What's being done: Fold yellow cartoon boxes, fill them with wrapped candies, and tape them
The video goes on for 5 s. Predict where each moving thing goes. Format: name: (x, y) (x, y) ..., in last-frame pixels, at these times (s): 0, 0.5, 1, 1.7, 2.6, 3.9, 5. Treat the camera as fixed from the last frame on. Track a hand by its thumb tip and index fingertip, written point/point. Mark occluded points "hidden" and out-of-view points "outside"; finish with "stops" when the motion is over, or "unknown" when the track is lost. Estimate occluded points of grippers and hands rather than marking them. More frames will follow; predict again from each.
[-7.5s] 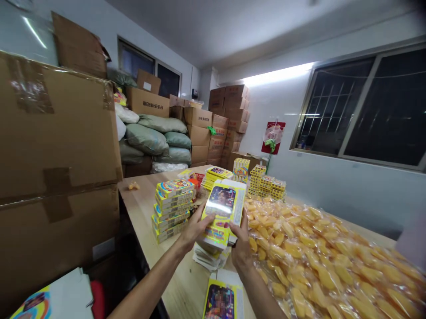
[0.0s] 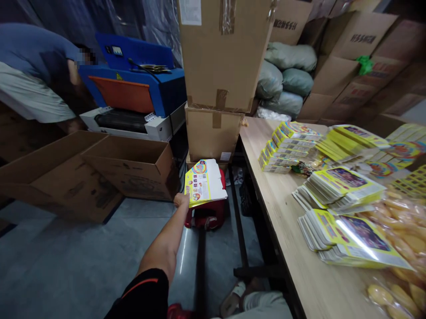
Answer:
yellow and white cartoon display box: (204, 182) (201, 180) (319, 200) hidden hidden hidden hidden
left hand: (192, 189)/(188, 189) (183, 180)/(180, 181) (248, 207)/(234, 193) outside unknown

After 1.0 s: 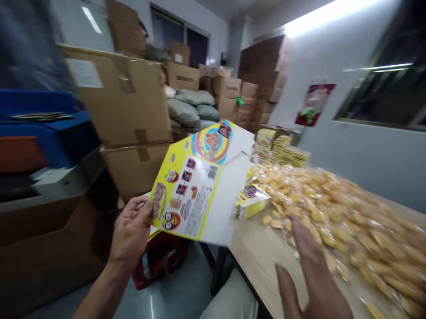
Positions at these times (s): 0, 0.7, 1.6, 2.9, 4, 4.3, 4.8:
yellow and white cartoon display box: (198, 184) (319, 284) outside outside outside outside outside
left hand: (155, 204)/(150, 202) (256, 237)/(252, 235) outside (265, 284)/(272, 259) (273, 311)/(276, 260) outside/(302, 307) (285, 284)/(282, 243)
right hand: (282, 265)/(296, 226) outside outside outside outside outside outside/(356, 289)

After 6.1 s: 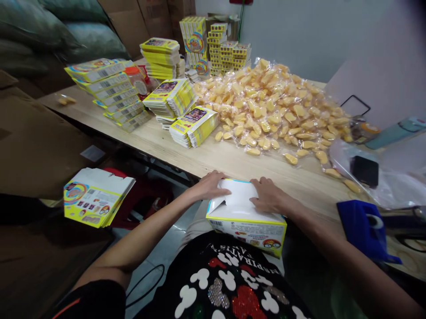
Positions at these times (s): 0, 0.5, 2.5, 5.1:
yellow and white cartoon display box: (245, 217) (258, 152) hidden (232, 149)
stack of small yellow candy boxes: (103, 81) (103, 81) (99, 90) (267, 152)
stack of small yellow candy boxes: (125, 113) (125, 113) (121, 121) (134, 131)
left hand: (230, 193)/(229, 181) (220, 167)/(225, 149) (134, 137)/(106, 127) (258, 179)/(240, 139)
right hand: (253, 198)/(250, 186) (291, 174)/(283, 161) unknown

